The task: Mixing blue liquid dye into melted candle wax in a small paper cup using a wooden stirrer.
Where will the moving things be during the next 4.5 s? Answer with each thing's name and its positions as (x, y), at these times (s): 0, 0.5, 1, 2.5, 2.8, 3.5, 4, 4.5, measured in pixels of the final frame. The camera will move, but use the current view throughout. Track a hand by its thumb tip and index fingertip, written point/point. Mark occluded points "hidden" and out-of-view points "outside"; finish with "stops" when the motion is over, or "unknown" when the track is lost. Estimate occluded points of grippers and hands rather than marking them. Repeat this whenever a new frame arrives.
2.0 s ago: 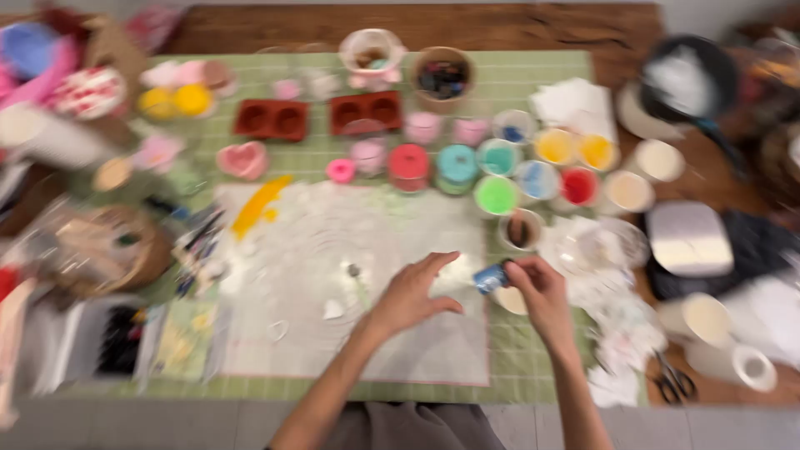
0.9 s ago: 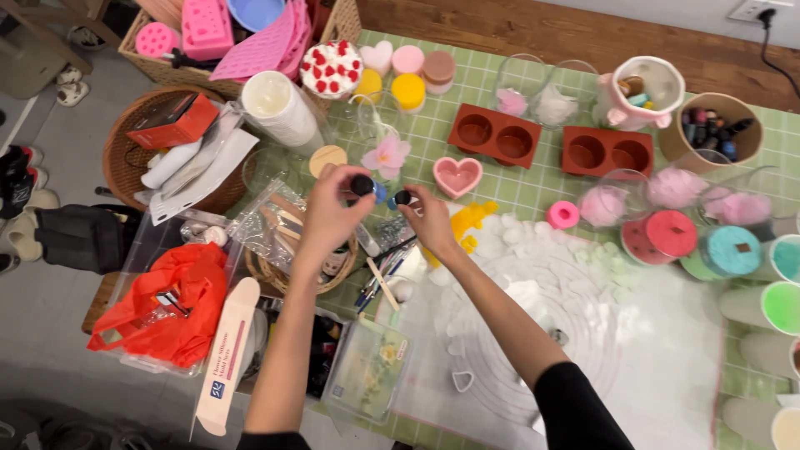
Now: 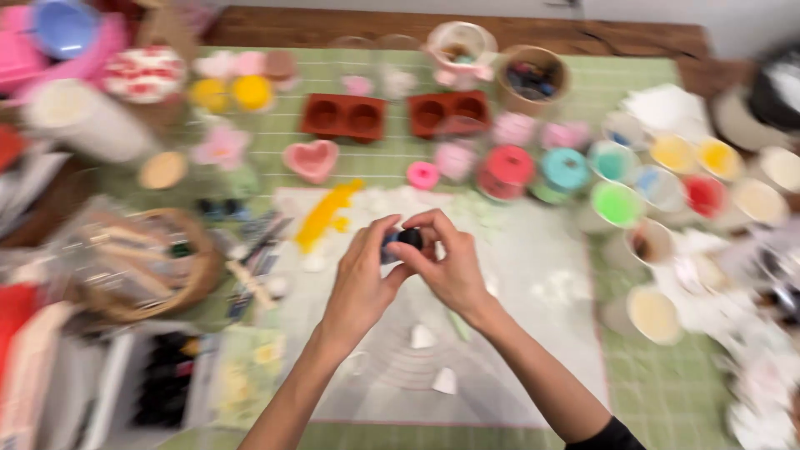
small blue dye bottle: (392, 243) (532, 412) outside (666, 359) (671, 338) (668, 334) (676, 331) (681, 334)
black dye bottle cap: (410, 239) (558, 426) outside hidden hidden (710, 380) (718, 381) (719, 380)
left hand: (417, 265)/(401, 222) (541, 413)/(544, 394) outside (673, 383)/(668, 343) (663, 348)/(680, 331) (654, 338)/(680, 326) (660, 331)/(684, 323) (659, 329)/(689, 322)
right hand: (394, 251)/(404, 229) (564, 441)/(554, 427) outside (678, 394)/(740, 346) (661, 365)/(696, 327) (666, 372)/(699, 333) (673, 372)/(719, 332) (675, 371)/(719, 332)

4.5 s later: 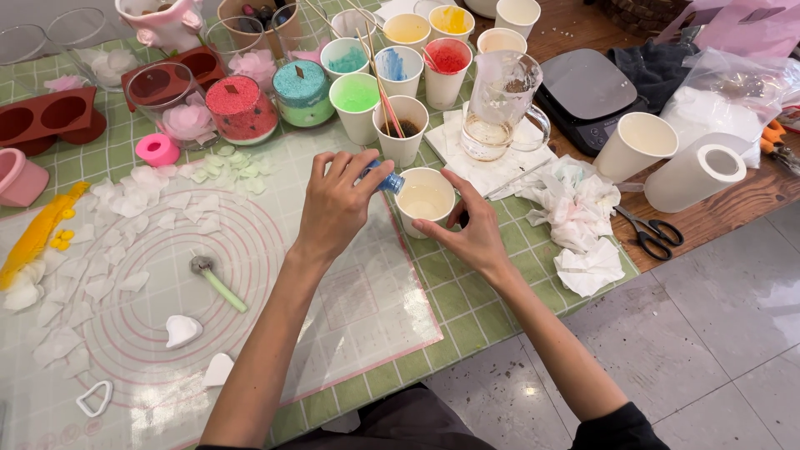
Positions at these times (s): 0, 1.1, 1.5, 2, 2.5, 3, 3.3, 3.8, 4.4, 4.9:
small blue dye bottle: (388, 180) (390, 181) (392, 182) (405, 174) (400, 175) (396, 179) (399, 177) (399, 179) (393, 182) (398, 188)
left hand: (367, 184)/(384, 163) (375, 185)/(391, 166) (376, 187)/(392, 164) (377, 182)/(404, 158) (373, 181)/(399, 158) (371, 186)/(398, 161) (371, 180)/(397, 157) (373, 183)/(398, 159) (368, 191)/(392, 166) (369, 194)/(395, 173)

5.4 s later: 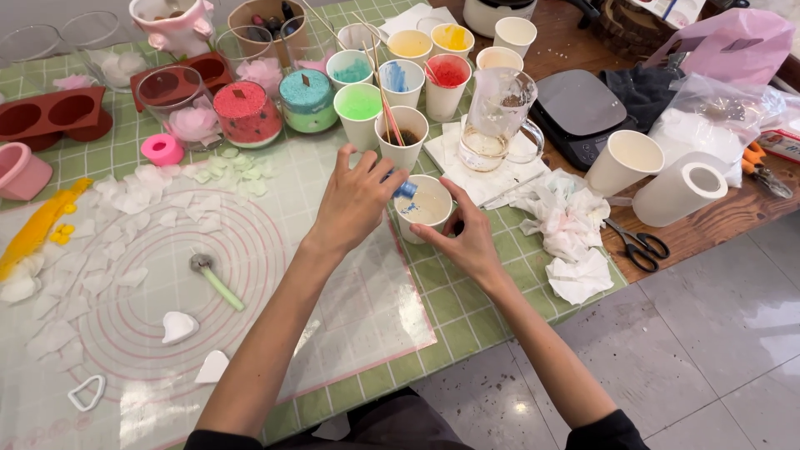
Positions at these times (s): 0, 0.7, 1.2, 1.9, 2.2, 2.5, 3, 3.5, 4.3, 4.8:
small blue dye bottle: (404, 189) (397, 181) (410, 220) (405, 305) (383, 289) (382, 287) (369, 281) (379, 278) (394, 205) (397, 219)
black dye bottle cap: (458, 228) (469, 224) (450, 195) (407, 290) (386, 292) (392, 287) (383, 275) (387, 270) (398, 198) (398, 209)
white paper cup of melted wax: (422, 209) (422, 209) (422, 209) (422, 209) (422, 209) (422, 209) (422, 209) (422, 209) (422, 209) (435, 227)
left hand: (378, 189)/(404, 167) (389, 195)/(399, 166) (413, 242)/(414, 214) (412, 314)/(420, 286) (398, 294)/(393, 267) (396, 293)/(391, 273) (387, 300)/(381, 275) (388, 298)/(381, 271) (403, 216)/(393, 194) (333, 86)/(333, 66)
right hand: (414, 231)/(442, 179) (433, 223)/(473, 161) (449, 211)/(475, 137) (404, 305)/(391, 233) (389, 306)/(368, 271) (387, 295)/(384, 265) (377, 288)/(401, 268) (390, 289)/(375, 246) (448, 255)/(460, 212) (435, 263)/(459, 191)

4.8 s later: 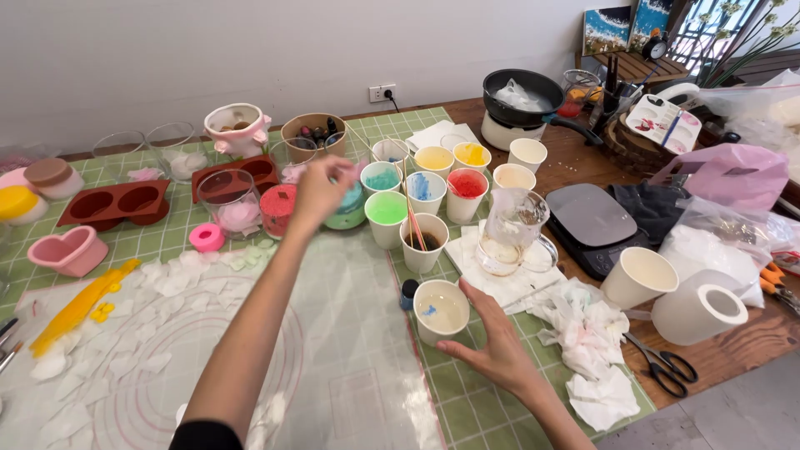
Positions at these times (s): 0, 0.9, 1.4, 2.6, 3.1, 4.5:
white paper cup of melted wax: (440, 312) (433, 311) (435, 310) (431, 333) stops
left hand: (356, 182)/(358, 167) (367, 135)/(366, 137) (367, 137)/(365, 137) (351, 217)/(360, 207) (351, 210)/(350, 211) outside
right hand: (439, 348)/(463, 280) (432, 345)/(449, 284) (434, 342)/(450, 281) (476, 389)/(507, 324) (464, 385)/(485, 321) (264, 413)/(261, 408)

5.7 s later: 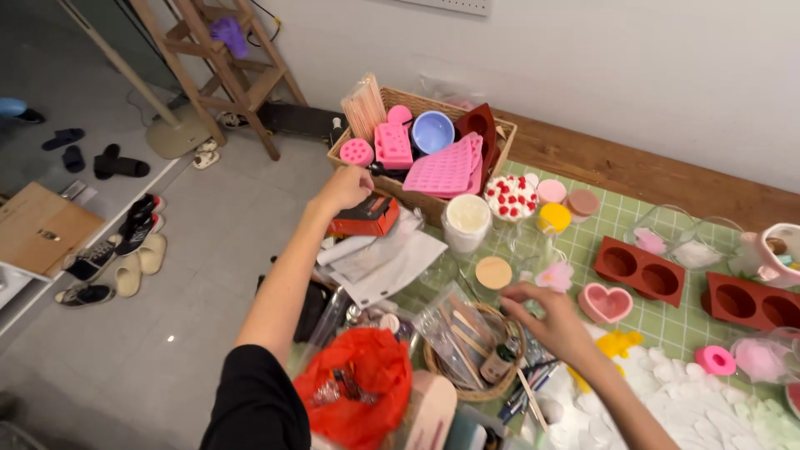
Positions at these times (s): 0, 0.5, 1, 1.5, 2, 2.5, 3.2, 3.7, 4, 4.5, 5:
thin wooden stirrer: hidden hidden hidden hidden hidden hidden (513, 175) (704, 375) outside outside outside
left hand: (365, 191)/(369, 187) (338, 118)/(339, 111) (339, 106)/(341, 104) (340, 118)/(343, 106) (337, 109)/(337, 110) (340, 97)/(334, 93) (516, 171)/(518, 154) outside outside outside outside
right hand: (507, 306)/(505, 295) (422, 237)/(424, 234) (385, 218)/(386, 216) (391, 219)/(393, 216) (390, 215)/(392, 215) (392, 215)/(393, 216) (484, 231)/(476, 232) (681, 369)/(659, 377) outside outside outside

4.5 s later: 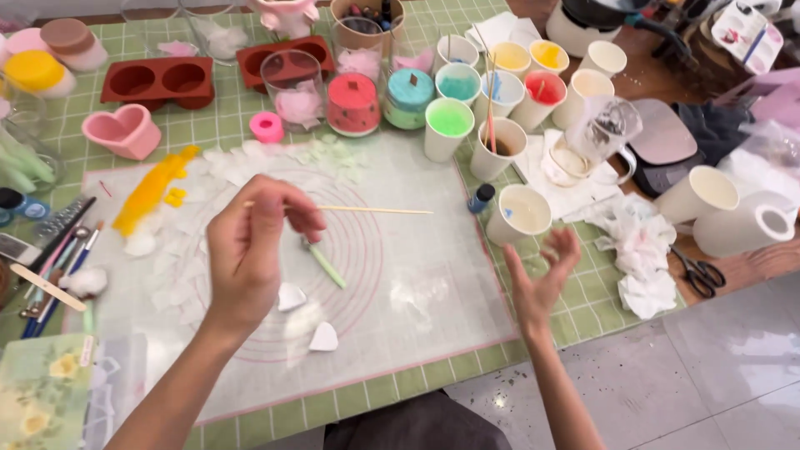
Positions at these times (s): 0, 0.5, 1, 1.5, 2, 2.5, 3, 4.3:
white paper cup of melted wax: (519, 215) (529, 221) (529, 306) (542, 321) stops
thin wooden stirrer: (350, 209) (515, 225) (529, 328) (558, 342) (571, 319) (584, 315) (583, 315) (577, 331)
left hand: (273, 194)/(306, 211) (504, 202)/(505, 208) (542, 308)/(520, 305) (578, 327)/(565, 322) (595, 308)/(581, 307) (607, 318)/(595, 316) (606, 310)/(584, 310) (603, 308)/(590, 305)
right hand: (509, 247)/(561, 230) (512, 224)/(538, 203) (511, 319)/(535, 280) (517, 337)/(550, 289) (525, 339)/(556, 287) (525, 338)/(554, 286) (528, 338)/(554, 288) (528, 350)/(548, 285)

